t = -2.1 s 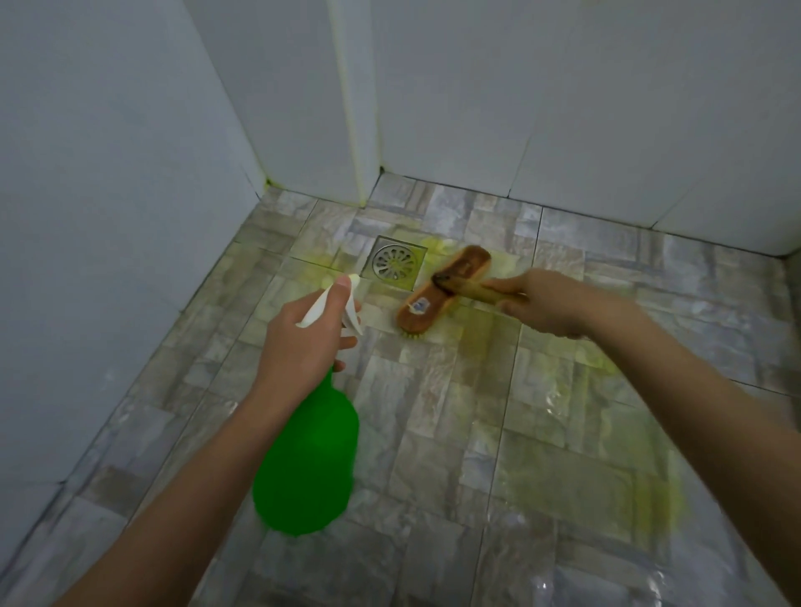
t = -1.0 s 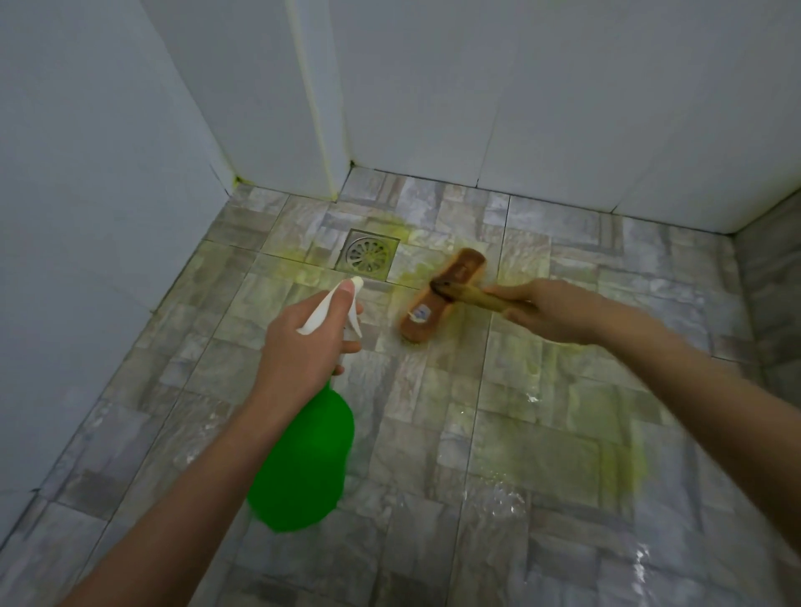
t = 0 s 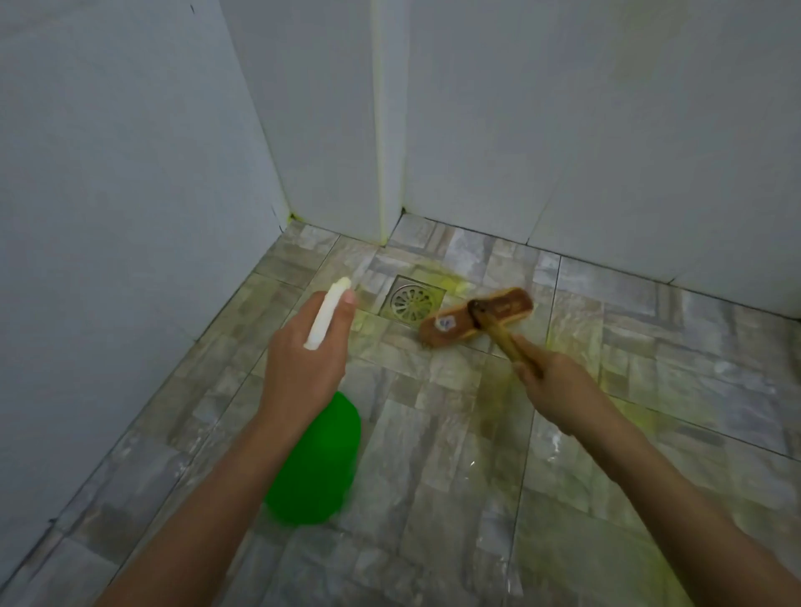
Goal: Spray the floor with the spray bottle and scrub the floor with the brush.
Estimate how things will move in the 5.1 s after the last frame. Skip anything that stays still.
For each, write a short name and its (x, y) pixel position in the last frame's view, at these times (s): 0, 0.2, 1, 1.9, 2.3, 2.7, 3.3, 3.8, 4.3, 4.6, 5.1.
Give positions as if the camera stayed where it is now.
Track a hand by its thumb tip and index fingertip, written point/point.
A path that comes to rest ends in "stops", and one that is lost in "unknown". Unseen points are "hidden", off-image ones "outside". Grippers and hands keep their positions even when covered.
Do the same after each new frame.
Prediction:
green spray bottle with white trigger: (319, 428) (331, 395) (337, 360) (325, 386) (333, 381) (333, 364) (335, 373) (335, 380) (299, 379) (292, 392) (297, 397)
wooden scrub brush with handle: (478, 315) (497, 269) (481, 247) (482, 251) (481, 251) (480, 249) (480, 248) (463, 251) (439, 228) (434, 229) (423, 285)
left hand: (350, 290)/(361, 307) (360, 260)/(370, 293) (379, 228)/(380, 272) (342, 240)/(362, 293) (376, 238)/(381, 287) (381, 229)/(383, 277) (374, 242)/(377, 284) (373, 246)/(376, 290) (327, 246)/(345, 285) (313, 255)/(329, 289) (309, 258)/(324, 287)
right hand: (516, 358)/(508, 324) (500, 316)/(502, 267) (487, 266)/(487, 255) (486, 270)/(489, 258) (487, 269)/(487, 248) (488, 269)/(487, 250) (487, 267)/(485, 246) (467, 282)/(470, 260) (432, 253)/(439, 241) (436, 249)/(440, 239) (435, 318)/(427, 271)

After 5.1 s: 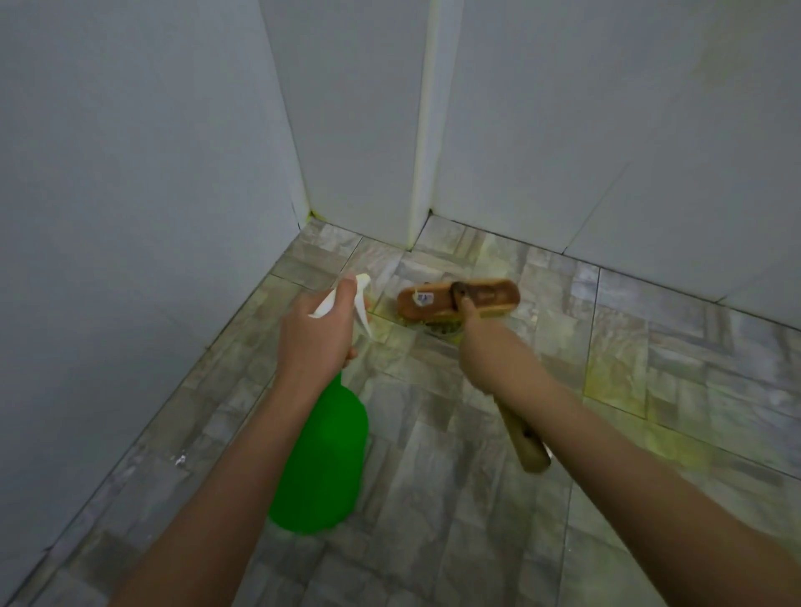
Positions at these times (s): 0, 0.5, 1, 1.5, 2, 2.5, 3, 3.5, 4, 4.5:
green spray bottle with white trigger: (325, 426) (320, 445) (323, 455) (324, 454) (317, 460) (384, 471) (474, 476) (529, 461) (605, 477) (663, 490)
wooden scrub brush with handle: (459, 299) (482, 274) (485, 319) (499, 290) (478, 320) (555, 343) (650, 311) (731, 404) (789, 434) outside
left hand: (344, 268)/(356, 300) (347, 280)/(365, 312) (349, 288)/(373, 322) (348, 290)/(377, 321) (345, 287)/(366, 316) (427, 302)/(445, 341) (527, 307)/(550, 351) (576, 293)/(603, 329) (713, 330)/(702, 380) (781, 356)/(755, 387)
right hand: (472, 335)/(464, 283) (495, 309)/(489, 260) (505, 365)/(495, 308) (514, 326)/(506, 277) (497, 365)/(492, 311) (579, 380)/(560, 327) (663, 343)/(657, 294) (754, 456)/(746, 393) outside/(797, 422) outside

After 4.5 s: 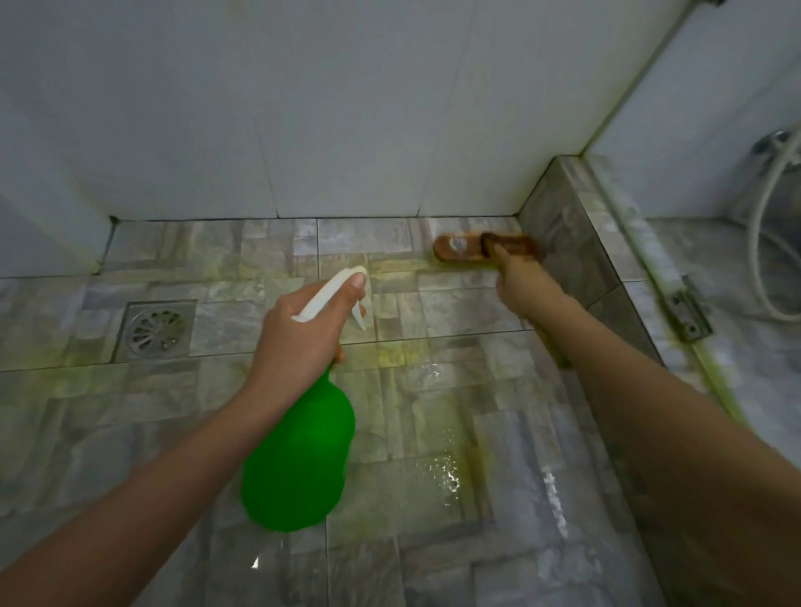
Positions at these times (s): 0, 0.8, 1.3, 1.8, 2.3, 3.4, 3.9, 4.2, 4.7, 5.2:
green spray bottle with white trigger: (305, 423) (277, 424) (218, 449) (146, 469) (96, 561) outside outside outside outside outside
wooden scrub brush with handle: (488, 247) (447, 220) (410, 274) (311, 248) (315, 251) (215, 364) (186, 363) (178, 352) (246, 373) (355, 414)
left hand: (353, 269)/(365, 298) (300, 276)/(323, 297) (234, 295)/(262, 315) (151, 308)/(189, 330) (121, 363)/(158, 381) (57, 509)/(99, 526) outside/(43, 557) (7, 522)/(57, 556) (108, 508)/(149, 565) (210, 491)/(222, 558)
right hand: (504, 275)/(491, 240) (456, 256)/(455, 214) (426, 314)/(416, 266) (325, 277)/(317, 239) (335, 283)/(322, 243) (256, 397)/(221, 353) (241, 395)/(193, 351) (229, 381)/(183, 341) (294, 407)/(250, 360) (403, 461)/(365, 403)

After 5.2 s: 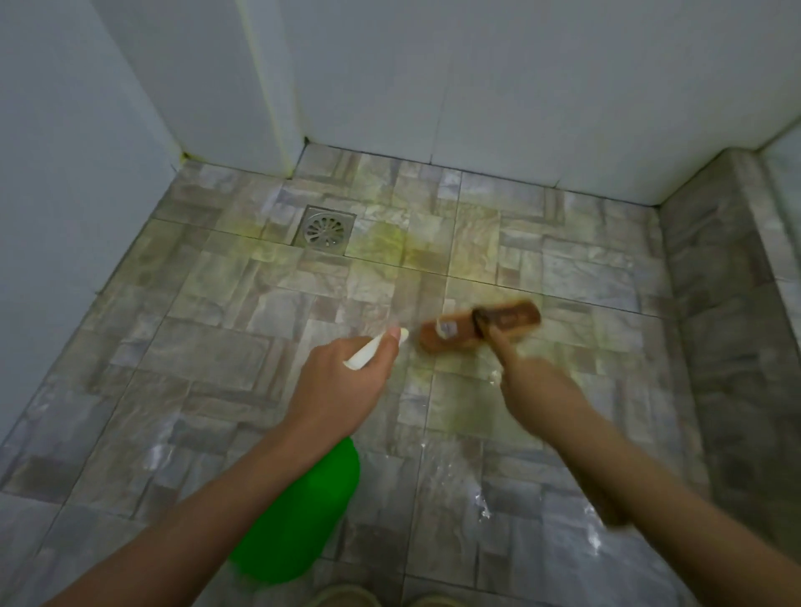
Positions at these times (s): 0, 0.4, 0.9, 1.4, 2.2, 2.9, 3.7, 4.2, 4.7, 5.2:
green spray bottle with white trigger: (308, 478) (366, 466) (419, 458) (453, 446) (426, 423) (401, 415) (379, 480) (333, 485) (310, 477) (321, 473)
wooden scrub brush with handle: (481, 325) (550, 324) (615, 408) (643, 369) (598, 337) (542, 322) (586, 482) (502, 450) (459, 350) (481, 305)
left hand: (394, 322)/(384, 376) (463, 324)/(460, 369) (518, 325)/(504, 372) (556, 321)/(545, 366) (509, 292)/(519, 329) (477, 289)/(485, 323) (463, 343)/(475, 381) (421, 340)/(421, 383) (388, 328)/(398, 363) (402, 331)/(408, 373)
right hand: (514, 373)/(491, 320) (579, 369)/(564, 316) (636, 473)/(627, 406) (666, 416)/(654, 360) (621, 383)/(610, 329) (574, 367)/(556, 318) (640, 578)/(618, 487) (554, 524)/(524, 440) (495, 404)/(467, 343) (510, 358)/(491, 307)

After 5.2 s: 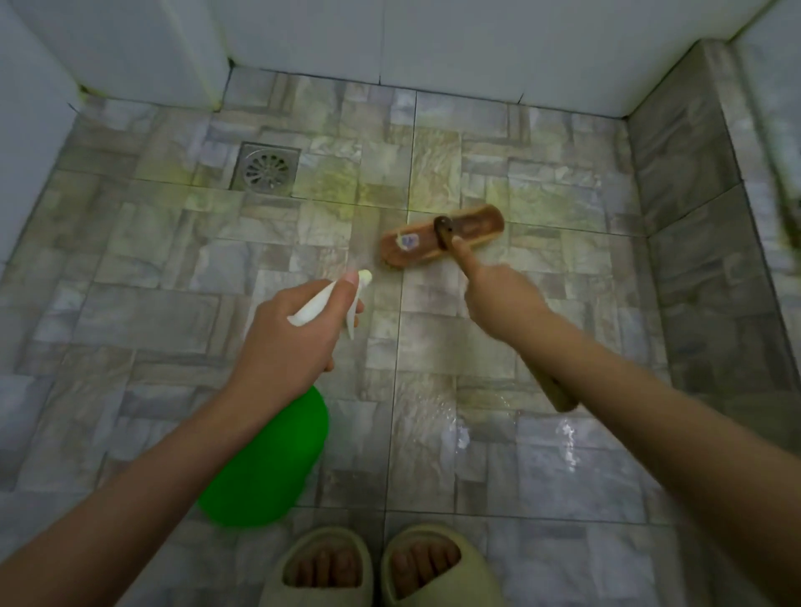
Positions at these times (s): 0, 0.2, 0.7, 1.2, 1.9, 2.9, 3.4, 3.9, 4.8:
green spray bottle with white trigger: (275, 426) (291, 413) (323, 400) (360, 369) (363, 308) (225, 386) (32, 550) outside outside
wooden scrub brush with handle: (443, 235) (473, 310) (525, 264) (577, 214) (590, 199) (378, 205) (264, 215) (203, 293) (335, 420)
left hand: (349, 265)/(363, 312) (361, 254)/(369, 301) (393, 251)/(407, 288) (431, 226)/(444, 265) (415, 174)/(439, 197) (235, 202)/(278, 245) (7, 319)/(97, 355) outside (43, 461)/(116, 486)
right hand: (477, 290)/(454, 237) (509, 365)/(480, 300) (550, 310)/(533, 254) (595, 258)/(583, 209) (616, 243)/(609, 195) (425, 244)/(385, 200) (308, 252)/(262, 207) (251, 337)/(207, 279) (372, 483)/(341, 405)

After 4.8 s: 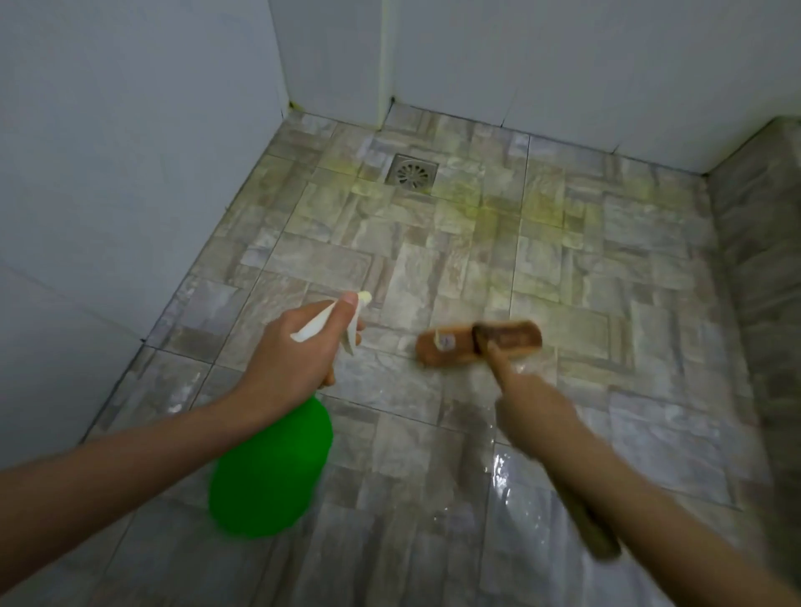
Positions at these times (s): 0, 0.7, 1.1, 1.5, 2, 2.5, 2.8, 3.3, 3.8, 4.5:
green spray bottle with white trigger: (280, 438) (450, 467) (507, 534) (515, 541) (535, 503) (536, 504) (539, 501) (575, 510) (584, 507) (567, 466)
wooden scrub brush with handle: (481, 342) (570, 336) (637, 383) (653, 411) (667, 454) (677, 453) (659, 400) (674, 351) (705, 403) (694, 381)
left hand: (348, 286)/(364, 327) (499, 319)/(507, 355) (557, 383)/(540, 428) (577, 384)/(570, 432) (594, 354)/(568, 404) (602, 359)/(578, 410) (600, 357)/(589, 412) (640, 369)/(637, 430) (643, 371)/(647, 407) (599, 328)/(619, 360)
right hand: (506, 394)/(487, 331) (597, 395)/(576, 329) (665, 447)/(654, 376) (678, 481)/(673, 405) (692, 534)/(719, 463) (695, 504)/(732, 452) (677, 432)/(678, 467) (696, 386)/(682, 387) (732, 447)/(722, 468) (721, 419)/(721, 444)

